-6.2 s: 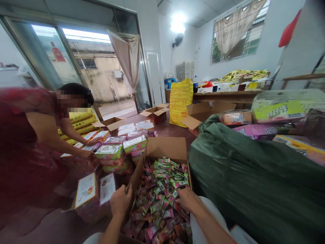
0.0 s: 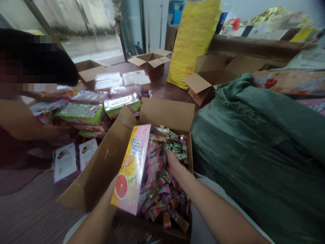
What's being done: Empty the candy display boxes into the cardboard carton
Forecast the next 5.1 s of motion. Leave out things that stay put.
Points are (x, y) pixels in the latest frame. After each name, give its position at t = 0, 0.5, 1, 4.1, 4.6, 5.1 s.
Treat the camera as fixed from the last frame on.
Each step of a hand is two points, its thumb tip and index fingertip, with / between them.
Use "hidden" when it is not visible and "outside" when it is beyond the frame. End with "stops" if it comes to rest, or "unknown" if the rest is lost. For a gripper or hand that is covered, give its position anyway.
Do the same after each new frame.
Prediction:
pink and yellow grapefruit candy box: (138, 168) (136, 161) (134, 154) hidden hidden hidden

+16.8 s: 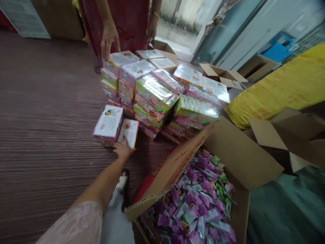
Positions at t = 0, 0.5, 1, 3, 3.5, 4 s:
orange fruit candy box: (128, 134) (128, 140) outside (208, 214) (200, 191) (226, 199)
left hand: (136, 149)/(122, 137) (117, 150)/(120, 149) unknown

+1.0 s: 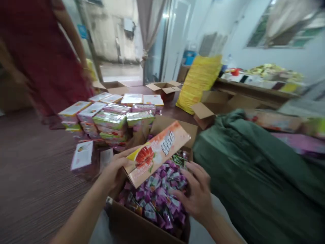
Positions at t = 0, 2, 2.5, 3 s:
orange fruit candy box: (156, 153) (153, 167) (153, 161) (155, 153)
left hand: (132, 165)/(142, 152) (146, 145)/(155, 153) (142, 154)/(146, 155) (145, 145)/(148, 143)
right hand: (177, 187)/(179, 173) (169, 150)/(168, 156) (175, 152)/(172, 161) unknown

